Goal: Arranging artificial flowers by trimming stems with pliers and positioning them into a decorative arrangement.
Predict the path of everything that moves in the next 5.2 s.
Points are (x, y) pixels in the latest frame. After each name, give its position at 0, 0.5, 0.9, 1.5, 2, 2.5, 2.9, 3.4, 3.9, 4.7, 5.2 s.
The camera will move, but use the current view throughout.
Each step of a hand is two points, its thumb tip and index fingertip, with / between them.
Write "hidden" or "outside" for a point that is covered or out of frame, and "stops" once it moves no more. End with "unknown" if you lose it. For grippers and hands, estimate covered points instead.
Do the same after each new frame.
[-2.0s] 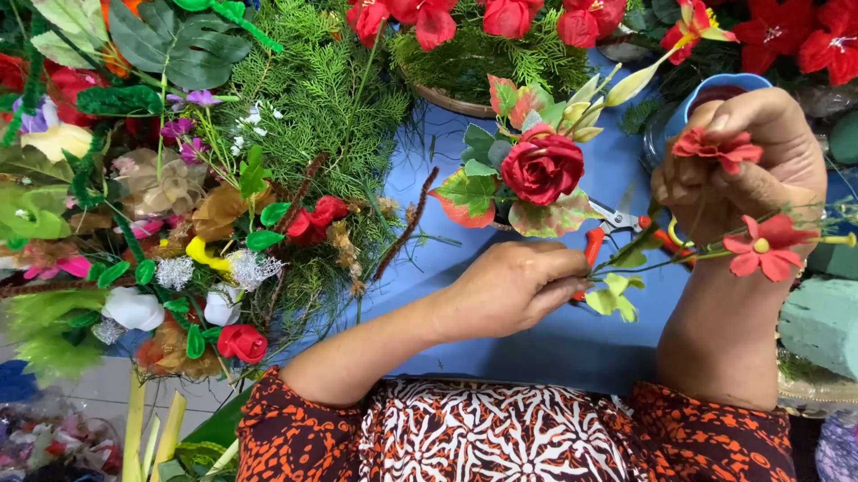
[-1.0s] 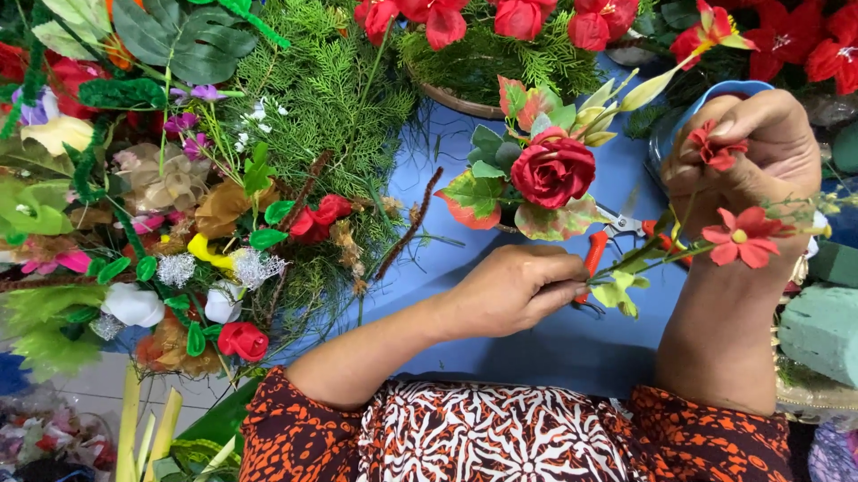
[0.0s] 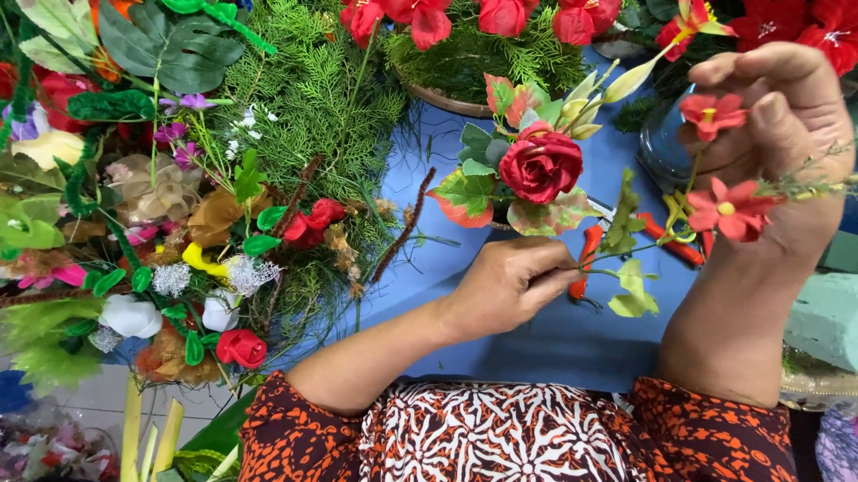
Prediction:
red artificial daisy sprig with green leaves: (697, 208) (694, 207) (707, 192) (724, 158) (719, 144) (765, 110) (724, 98) (674, 106) (639, 126) (605, 140) (599, 148)
left hand: (577, 275)/(559, 283) (578, 267)/(567, 273) (589, 258)/(581, 261) (612, 233)/(580, 253) (609, 231)/(584, 251) (513, 206)/(515, 200) (507, 190)/(491, 139) (527, 184)/(531, 119) (531, 170)/(534, 161) (522, 161)/(521, 141) (519, 159)/(519, 142)
right hand: (761, 98)/(748, 69) (815, 85)/(788, 60) (729, 143)/(701, 158) (696, 180)/(711, 157) (685, 175)/(685, 160) (751, 108)/(752, 100) (682, 109)/(687, 95) (617, 126)/(617, 119) (582, 139)/(590, 132) (559, 157)/(562, 147) (561, 158)/(558, 157)

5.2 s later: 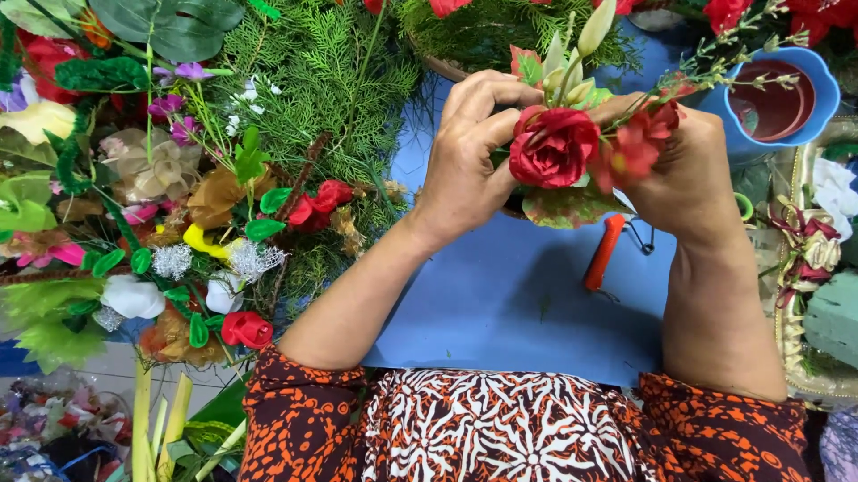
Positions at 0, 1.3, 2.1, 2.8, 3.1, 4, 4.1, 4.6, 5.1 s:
red artificial daisy sprig with green leaves: (637, 131) (637, 109) (635, 99) (638, 130) (634, 138) (621, 137) (616, 136) stops
left hand: (548, 141)/(548, 122) (565, 149)/(560, 129) (554, 144)/(550, 121) (538, 131)/(539, 124) (531, 131)/(537, 129) (540, 135)/(541, 132) (543, 136)/(543, 128) stops
right hand: (591, 141)/(589, 139) (587, 144)/(588, 132) (585, 143)/(593, 148) (591, 146)/(587, 129) (572, 156)/(576, 132) (607, 142)/(622, 166) (601, 149)/(606, 162) (579, 143)/(605, 167) (575, 144)/(605, 164)

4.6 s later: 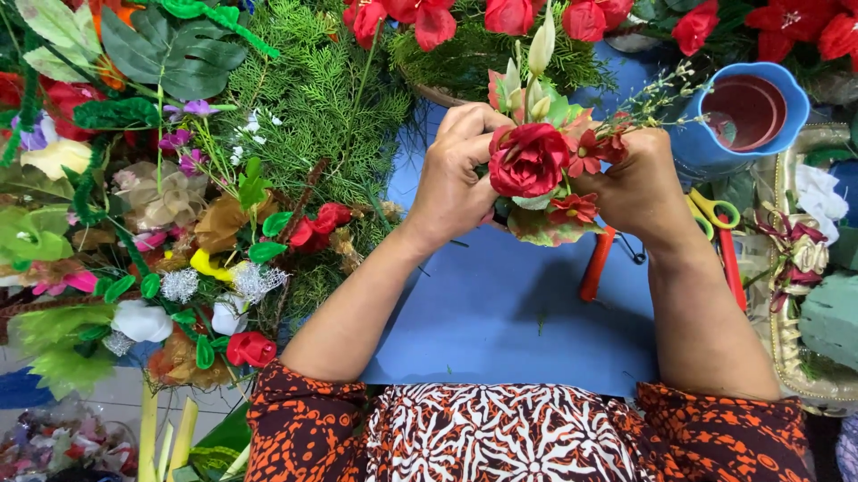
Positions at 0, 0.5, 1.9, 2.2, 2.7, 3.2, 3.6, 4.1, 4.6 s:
red artificial daisy sprig with green leaves: (593, 153) (591, 151) (598, 158) (601, 149) (602, 148) (599, 150) (609, 148) (609, 142) (608, 139)
left hand: (530, 159)/(528, 148) (530, 160)/(525, 150) (539, 167)/(539, 148) (544, 174)/(546, 143) (545, 162)/(545, 138) (539, 159)/(540, 141) (539, 160)/(548, 137) stops
right hand: (562, 160)/(587, 181) (558, 161)/(587, 179) (597, 151)/(592, 136) (582, 134)/(610, 120) (582, 134)/(608, 143) (586, 149)/(597, 137) (667, 110)/(617, 120) (632, 131)/(633, 66) (615, 123)/(617, 98)

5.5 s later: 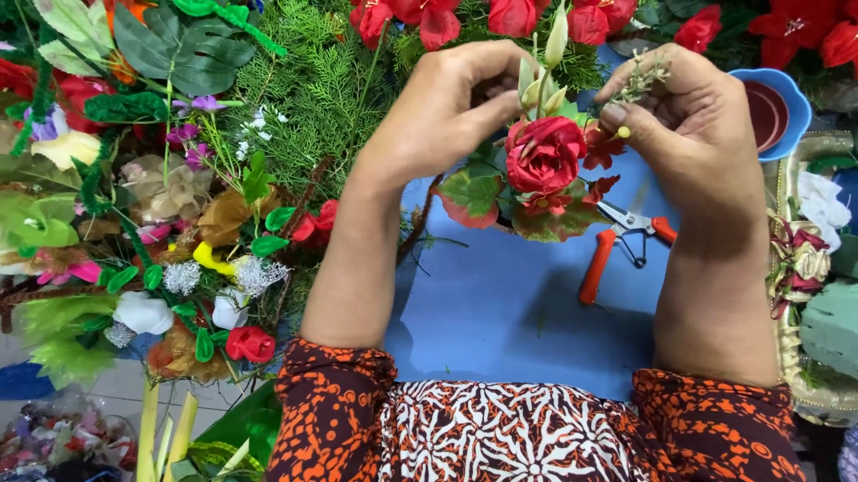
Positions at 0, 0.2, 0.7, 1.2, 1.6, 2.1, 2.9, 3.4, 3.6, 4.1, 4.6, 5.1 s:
left hand: (522, 101)/(527, 106) (566, 104)/(566, 111) (588, 118)/(566, 122) (583, 121)/(565, 128) (545, 118)/(568, 106) (514, 212)/(513, 137) (518, 177)/(514, 160) (512, 174)/(509, 165) (517, 181)/(518, 147) (524, 185)/(511, 169) (518, 181)/(517, 158) (512, 174)/(518, 160)
right hand: (601, 108)/(604, 94) (597, 99)/(606, 105) (596, 96)/(598, 80) (587, 93)/(591, 82) (585, 94)/(589, 91) (604, 80)/(601, 94) (633, 96)/(633, 89) (695, 51)/(633, 66) (682, 80)/(667, 60) (589, 163)/(589, 146) (575, 161)/(570, 150) (562, 150)/(569, 147)

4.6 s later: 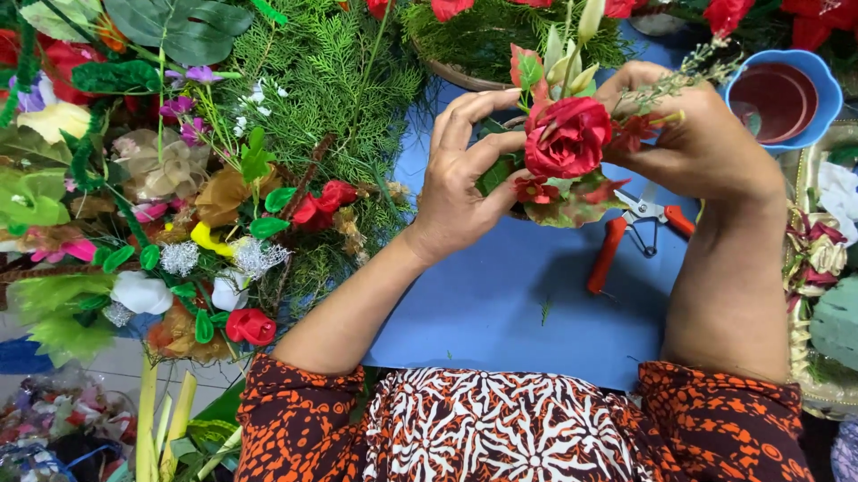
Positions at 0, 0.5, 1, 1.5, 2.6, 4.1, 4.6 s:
red artificial daisy sprig with green leaves: (630, 131) (628, 127) (627, 127) (623, 121) (623, 113) (625, 115) (628, 120)
left hand: (531, 166)/(532, 141) (526, 158)/(532, 143) (524, 158)/(534, 142) (533, 160)/(535, 147) (531, 146)/(537, 140) stops
right hand: (593, 145)/(588, 133) (578, 133)/(586, 130) (582, 127)/(584, 126) (577, 139)/(585, 142) (582, 147)/(590, 128) (578, 132)/(585, 146) (620, 154)/(599, 84)

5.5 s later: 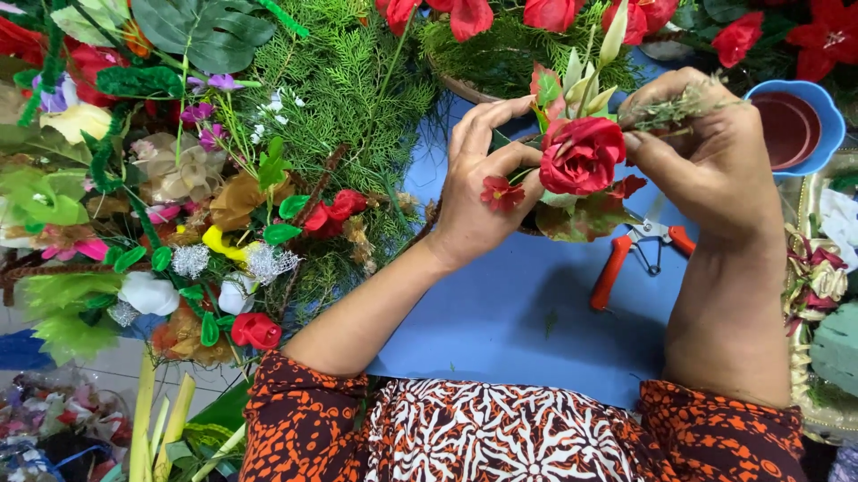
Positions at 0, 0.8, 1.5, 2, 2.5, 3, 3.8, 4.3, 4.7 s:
left hand: (547, 167)/(545, 168) (543, 168)/(540, 169) (540, 166)/(548, 163) (547, 165)/(550, 149) (554, 172)/(549, 155) (549, 169)/(550, 154) (552, 165)/(550, 155) (553, 169)/(546, 168) (562, 159)/(554, 163)
right hand: (621, 130)/(626, 113) (610, 126)/(614, 133) (614, 118)/(615, 116) (615, 138)/(611, 120) (686, 145)/(669, 90) (678, 152)/(657, 111) (590, 161)/(590, 144) (585, 158)/(599, 145) (582, 148)/(596, 156)

